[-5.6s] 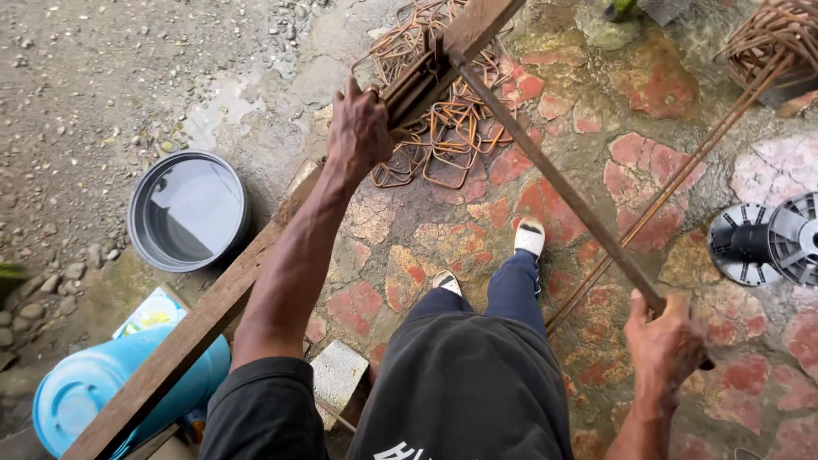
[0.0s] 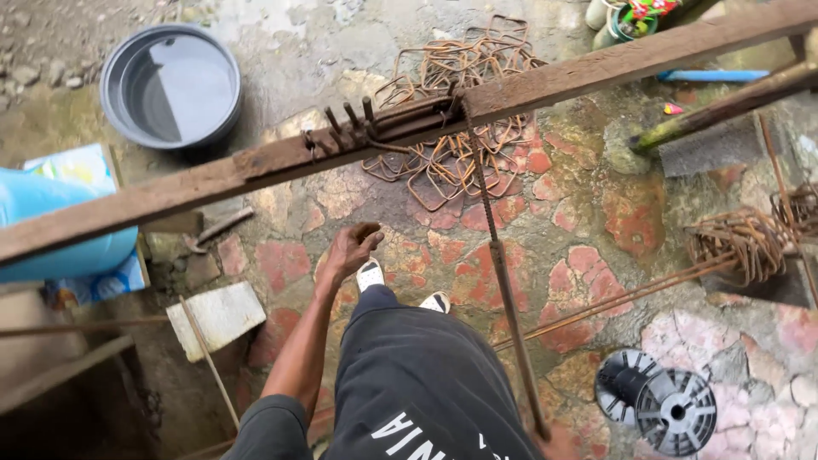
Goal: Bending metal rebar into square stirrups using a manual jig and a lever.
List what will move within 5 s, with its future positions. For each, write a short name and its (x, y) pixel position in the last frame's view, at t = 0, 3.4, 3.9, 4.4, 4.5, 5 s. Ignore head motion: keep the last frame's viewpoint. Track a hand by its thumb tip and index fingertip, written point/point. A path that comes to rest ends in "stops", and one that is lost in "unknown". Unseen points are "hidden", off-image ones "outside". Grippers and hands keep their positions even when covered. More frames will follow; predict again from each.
long metal pipe lever: (518, 339) hidden hidden (586, 72) (584, 68) (572, 73)
rusty ribbed rebar piece with hooked end: (409, 110) (399, 84) (361, 145) (374, 113) (376, 114) (376, 120)
left hand: (380, 233)/(379, 227) (349, 146)/(385, 143) (355, 153)/(370, 162) (367, 154)/(377, 139) (365, 160)/(372, 143) (374, 180)/(386, 169)

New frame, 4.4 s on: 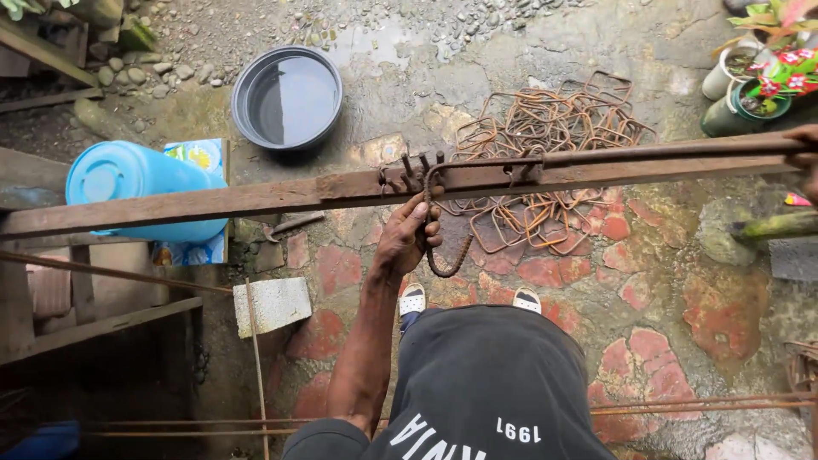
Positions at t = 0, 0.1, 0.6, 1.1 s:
long metal pipe lever: (677, 152) (673, 151) (658, 154) (659, 152)
left hand: (427, 204)/(439, 191) (423, 209)/(433, 194) (427, 229)/(442, 219) (434, 240)/(446, 233)
right hand: (804, 169)/(780, 129) (774, 147)/(770, 137) (732, 157)/(719, 140) (723, 157)/(712, 137)

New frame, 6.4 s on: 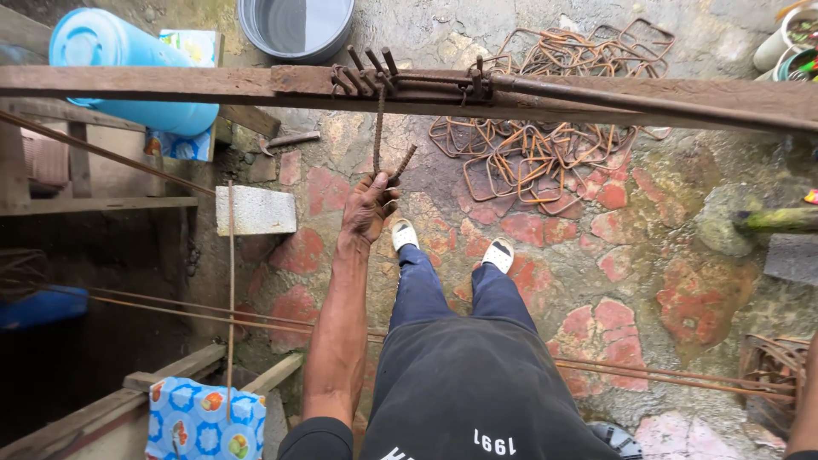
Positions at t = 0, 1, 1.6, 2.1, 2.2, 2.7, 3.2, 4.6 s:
long metal pipe lever: hidden hidden hidden (547, 321) (517, 319) (479, 276) (463, 280) (448, 320)
rusty ribbed rebar piece with hooked end: (409, 78) (428, 77) (435, 75) (424, 76) (421, 81) (429, 87) (421, 87) (422, 83)

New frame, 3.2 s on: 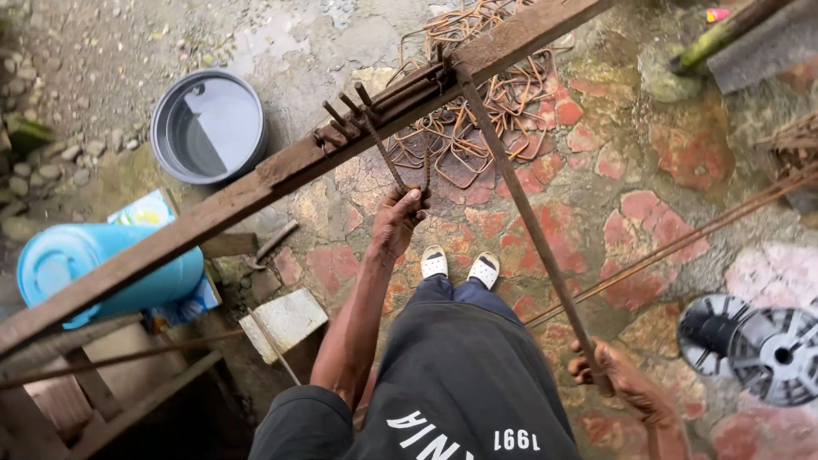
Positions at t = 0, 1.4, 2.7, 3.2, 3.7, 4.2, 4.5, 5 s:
long metal pipe lever: (536, 235) (552, 275) (554, 275) (549, 280) (556, 278) (570, 271) (574, 272) (562, 258)
left hand: (417, 195)/(418, 189) (419, 190)/(417, 184) (383, 262)/(383, 263) (390, 330)/(391, 342) (379, 253)/(376, 273) (402, 179)/(412, 178) (401, 177)/(411, 182) (370, 162)/(390, 171)
right hand: (599, 348)/(571, 349) (590, 300)/(557, 314) (577, 267)/(577, 275) (587, 330)/(593, 349) (584, 284)/(561, 298) (561, 303)/(578, 317) (568, 311)/(584, 319) (554, 318)/(581, 332)

